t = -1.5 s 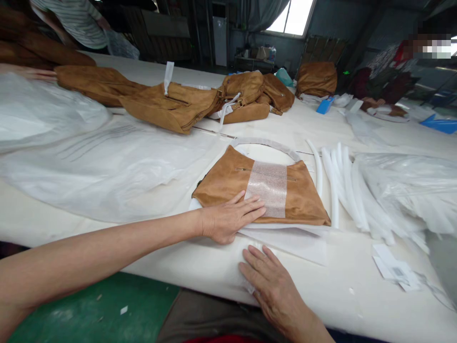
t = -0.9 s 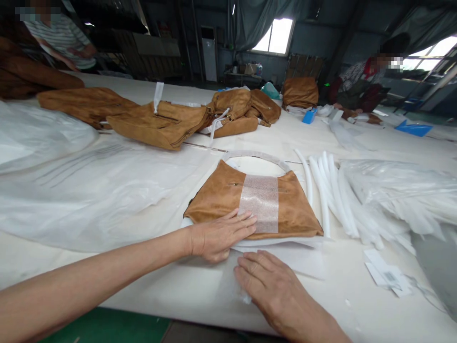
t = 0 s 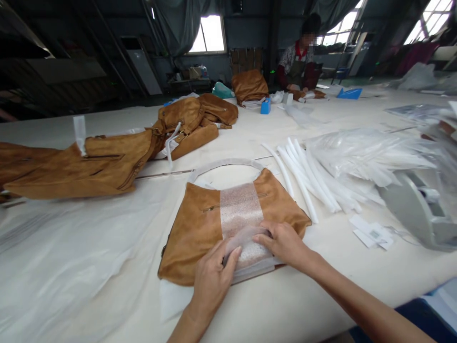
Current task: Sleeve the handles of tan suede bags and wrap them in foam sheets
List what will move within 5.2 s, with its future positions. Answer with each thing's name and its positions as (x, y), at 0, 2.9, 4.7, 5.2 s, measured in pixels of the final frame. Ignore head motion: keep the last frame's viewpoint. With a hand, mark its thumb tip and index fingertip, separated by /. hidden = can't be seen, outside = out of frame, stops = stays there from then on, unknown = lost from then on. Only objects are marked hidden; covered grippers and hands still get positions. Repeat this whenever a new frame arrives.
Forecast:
left hand: (237, 249)/(237, 246) (259, 259)/(256, 234) unknown
right hand: (255, 237)/(265, 243) (431, 295)/outside (448, 197)/(455, 210) outside

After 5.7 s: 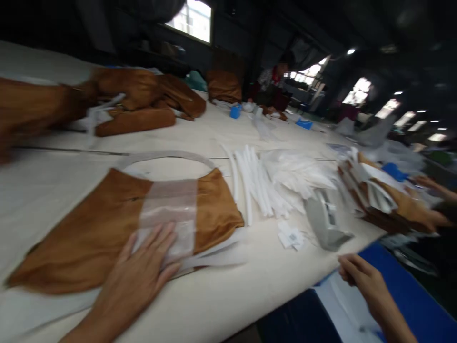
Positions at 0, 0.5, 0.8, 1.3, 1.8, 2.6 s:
tan suede bag: (139, 229) (139, 229) (139, 229) (139, 229) (139, 229) (164, 226)
translucent foam wrap strip: (169, 219) (165, 230) (171, 229) (171, 230) (164, 232) (165, 232)
white foam sheet: (207, 255) (207, 255) (207, 255) (207, 255) (207, 255) (199, 270)
left hand: (177, 267)/(178, 238) (181, 272)/(176, 241) (181, 272)/(176, 243) (176, 269)/(173, 245) (155, 271)/(161, 249) (105, 213)/(109, 191)
right hand: (337, 257)/(341, 269) (165, 254)/(176, 258) (159, 235)/(161, 241) (152, 227)/(163, 217) (159, 229)/(158, 209) (222, 199)/(225, 191)

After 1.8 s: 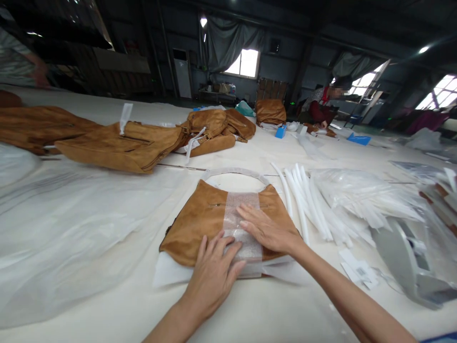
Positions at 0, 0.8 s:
tan suede bag: (228, 227) (240, 224)
left hand: (238, 258)/(240, 243) (212, 206)/(210, 192)
right hand: (243, 225)/(237, 210) (285, 209)/(284, 202)

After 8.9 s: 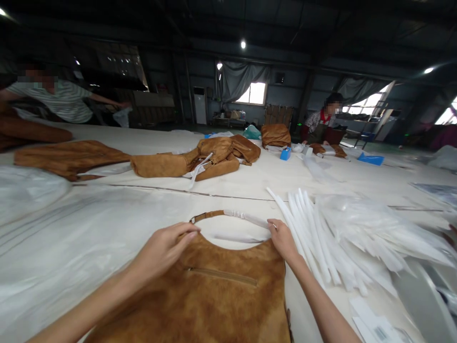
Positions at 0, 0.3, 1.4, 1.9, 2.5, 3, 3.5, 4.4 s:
tan suede bag: (211, 291) (215, 282) (225, 282) (226, 267) (240, 273) (237, 279) (207, 270) (207, 270)
white barcode hang tag: (378, 330) (378, 330) (378, 330) (378, 330) (378, 330) (383, 308) (349, 300) hidden
left hand: (195, 239)/(197, 237) (224, 216)/(231, 208) (275, 235)/(269, 242) (280, 236)/(276, 241) (284, 240)/(278, 239) (282, 239)/(278, 238) (307, 261)/(309, 252) (303, 275)/(293, 285)
right hand: (271, 225)/(265, 221) (264, 227)/(263, 225) (260, 334)/(265, 296) unknown

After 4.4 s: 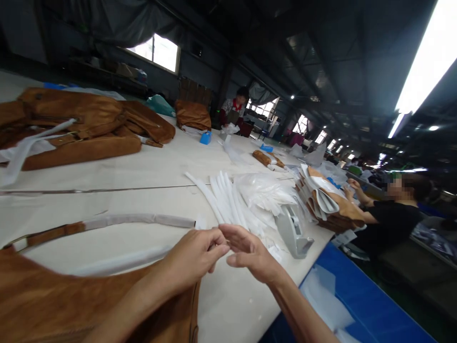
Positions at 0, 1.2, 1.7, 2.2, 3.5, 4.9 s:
tan suede bag: (89, 305) (71, 325) (78, 320) (65, 321) (73, 314) hidden
white foam handle sleeve: (139, 218) (139, 218) (146, 214) (147, 216) (138, 231) (138, 231)
white barcode hang tag: hidden (222, 285) (205, 279) (203, 268) (213, 260) hidden
left hand: (227, 246)/(219, 260) (198, 245)/(200, 234) (192, 236)/(197, 216) (190, 237)/(199, 218) (197, 221)/(196, 226) unknown
right hand: (228, 261)/(222, 230) (227, 245)/(228, 251) (211, 235)/(211, 238) (203, 227)/(206, 230) (211, 228)/(212, 230) unknown

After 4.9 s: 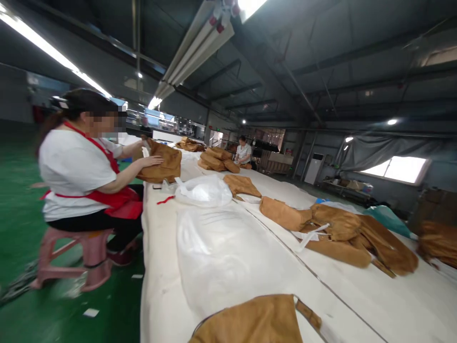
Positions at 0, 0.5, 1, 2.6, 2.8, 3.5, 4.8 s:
tan suede bag: (250, 324) (250, 324) (250, 324) (250, 324) (250, 324) outside outside

